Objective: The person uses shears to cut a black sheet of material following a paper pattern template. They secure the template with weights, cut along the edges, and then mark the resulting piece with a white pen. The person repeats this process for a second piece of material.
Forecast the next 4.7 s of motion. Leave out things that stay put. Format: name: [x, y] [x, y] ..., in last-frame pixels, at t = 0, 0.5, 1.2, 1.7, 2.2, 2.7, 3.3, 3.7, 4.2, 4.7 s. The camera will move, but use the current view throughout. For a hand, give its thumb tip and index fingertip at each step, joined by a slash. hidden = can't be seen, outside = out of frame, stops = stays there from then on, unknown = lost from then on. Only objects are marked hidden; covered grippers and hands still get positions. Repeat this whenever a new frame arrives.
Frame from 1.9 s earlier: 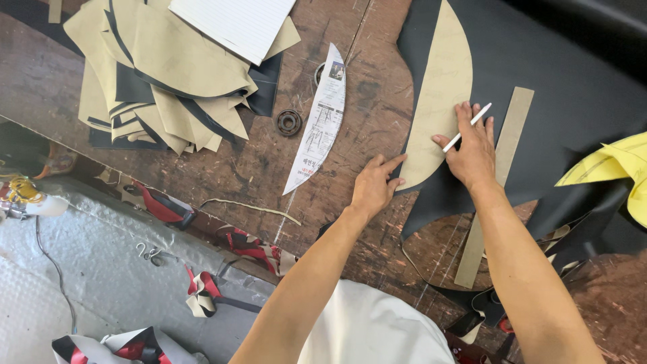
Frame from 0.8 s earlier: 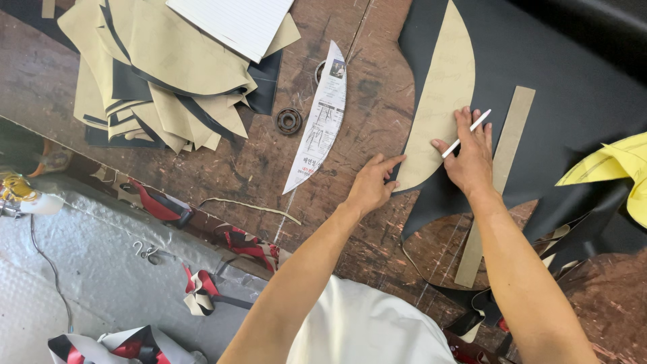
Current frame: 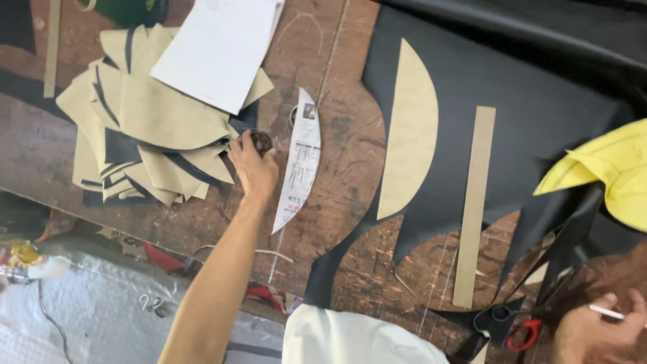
small dark bearing weight: [260, 143] [421, 172] [436, 182] [436, 182] [436, 182] [436, 182] [436, 182] [436, 182] [439, 183] [430, 175]
large silver bearing weight: [294, 115] [294, 115] [316, 116] [405, 105] [455, 99] stops
white printed paper template: [301, 164] [301, 164] [347, 189] [366, 205] [366, 205] [329, 208] stops
white pen: [613, 313] [608, 306] [612, 320] [613, 329] [608, 283] [548, 172] stops
red and black handled shears: [521, 318] [521, 318] [521, 318] [521, 318] [521, 318] [521, 318] [545, 316] [554, 325] [555, 312] [561, 314]
left hand: [275, 152]/[255, 128] [417, 190]/[424, 156] [332, 135]/[299, 107] [406, 124]/[399, 81] [418, 146]/[410, 112] [373, 197]/[367, 174] [403, 218]/[409, 207] [405, 223]/[411, 212] [435, 201]/[457, 165] [434, 191]/[450, 156]
right hand: [601, 306]/[623, 296] [596, 295]/[617, 292] [596, 307]/[615, 303] [597, 314]/[616, 310] [593, 279]/[600, 256] [545, 214]/[581, 185] [508, 323]/[538, 315] [510, 323]/[545, 322] [513, 321]/[550, 321] [533, 328]/[587, 328]

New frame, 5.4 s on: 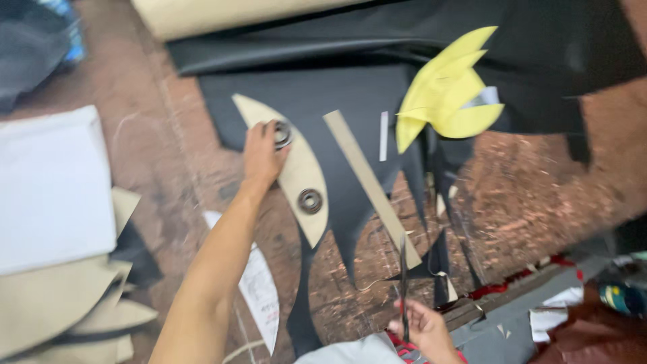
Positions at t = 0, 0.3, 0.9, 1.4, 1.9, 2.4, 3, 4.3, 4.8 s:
large silver bearing weight: [280, 134] [273, 144] [265, 157] stops
red and black handled shears: [403, 288] [369, 324] [330, 303] [324, 303] [321, 303] [317, 297] [307, 278] [307, 272] [302, 262]
left hand: [287, 149]/[273, 120] [277, 161]/[266, 133] [295, 272]/[302, 247] [294, 279]/[302, 250] [293, 279]/[302, 250] [292, 278]/[294, 237] [292, 279]/[281, 247] [290, 249]/[289, 249] [291, 255]/[290, 255]
right hand: [394, 325]/[397, 303] outside/[375, 354] [332, 343]/[336, 331] [326, 345]/[331, 333] [319, 342]/[327, 331] [314, 333]/[322, 323] [308, 314]/[315, 305] [309, 308]/[315, 299] [302, 296]/[309, 288]

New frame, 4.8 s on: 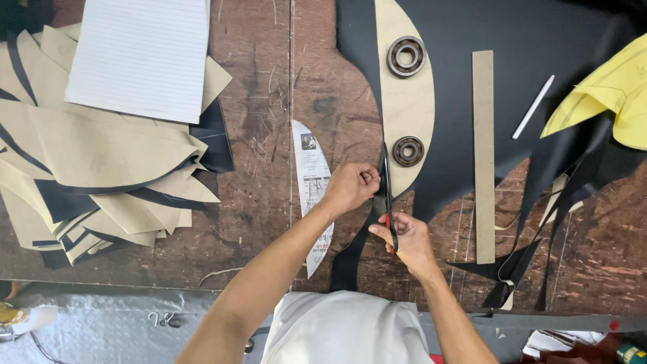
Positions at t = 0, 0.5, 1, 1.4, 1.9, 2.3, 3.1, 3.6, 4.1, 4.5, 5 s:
red and black handled shears: [389, 200] [389, 182] [386, 166] [388, 158] [388, 158] [386, 141] [387, 116] [383, 101] [380, 81] [378, 61] [373, 39]
left hand: [378, 183]/[375, 182] [377, 183]/[374, 181] [372, 191]/[371, 187] [371, 195]/[371, 187] [371, 193]/[370, 186] [371, 191]/[371, 186] [372, 196]/[371, 192] [372, 196]/[371, 191] [371, 199]/[372, 195] stops
right hand: [371, 229]/[378, 222] [372, 210]/[379, 204] [371, 194]/[378, 191] [372, 186]/[379, 184] [373, 187]/[379, 184] [370, 168]/[376, 167] [368, 144]/[376, 146] [365, 125]/[374, 126] [362, 109]/[371, 112] [360, 90]/[371, 95] [356, 67]/[366, 73]

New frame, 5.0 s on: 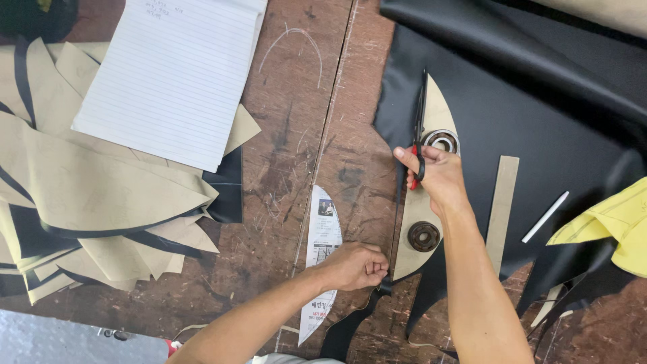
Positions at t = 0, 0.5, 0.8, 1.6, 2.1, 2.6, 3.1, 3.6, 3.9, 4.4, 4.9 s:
red and black handled shears: [419, 131] [444, 207] [410, 315] [368, 328] [362, 295] [352, 294] stops
left hand: [381, 277]/[382, 272] [401, 214]/[396, 196] [439, 179]/[459, 142] [354, 230]/[381, 207] [398, 267]/[438, 239] [390, 260]/[432, 235] stops
right hand: [397, 153]/[403, 157] [420, 238]/[424, 228] [390, 345]/[398, 333] [346, 361]/[346, 343] [330, 300]/[328, 301] [322, 298]/[319, 299] [319, 298]/[317, 301] stops

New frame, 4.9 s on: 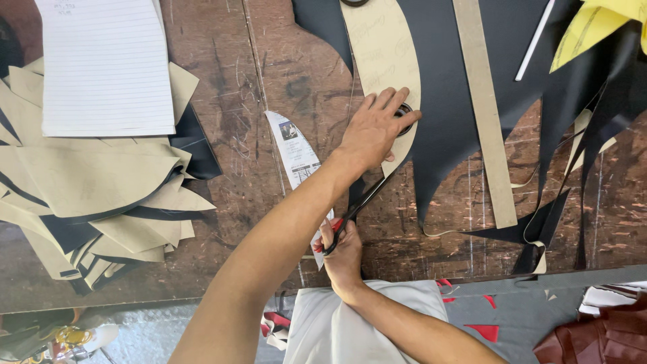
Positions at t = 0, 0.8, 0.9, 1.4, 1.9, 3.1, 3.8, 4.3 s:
red and black handled shears: [355, 209] [357, 209] [357, 209] [362, 209] [372, 205] [407, 193] [418, 167] [421, 146]
left hand: [387, 160]/[420, 115] [380, 146]/[418, 117] [379, 139]/[418, 115] [379, 136]/[417, 115] [379, 141]/[416, 118] [382, 157]/[401, 124] [383, 174]/[393, 137] [377, 168]/[388, 138]
right hand: [324, 221]/[327, 228] [330, 219]/[332, 225] [330, 219]/[332, 226] [332, 220]/[335, 226] [342, 220]/[349, 225] [381, 209]/[392, 212] [397, 195]/[407, 194] [401, 173]/[412, 174]

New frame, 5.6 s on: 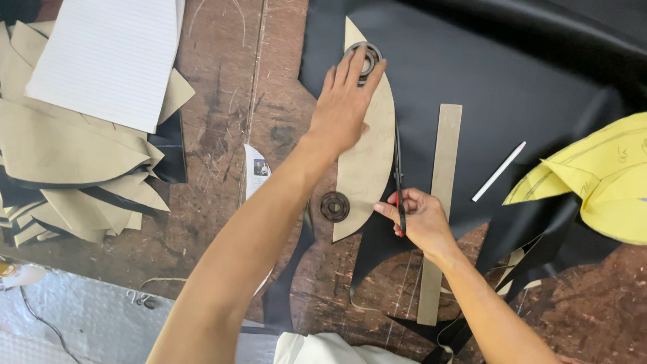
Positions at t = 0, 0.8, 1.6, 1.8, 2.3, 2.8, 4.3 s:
red and black handled shears: [398, 180] [409, 151] [413, 107] [405, 90] [400, 81] [399, 72] [529, 284]
left hand: [364, 129]/[381, 61] [361, 127]/[373, 72] [360, 125]/[367, 69] [361, 124]/[368, 68] [359, 128]/[362, 69] [359, 126]/[358, 64] [347, 181]/[349, 149]
right hand: [378, 209]/[390, 207] [391, 179]/[403, 179] [401, 146]/[416, 142] [396, 131]/[411, 127] [394, 118]/[408, 111] [395, 109]/[407, 101] [507, 319]/[540, 308]

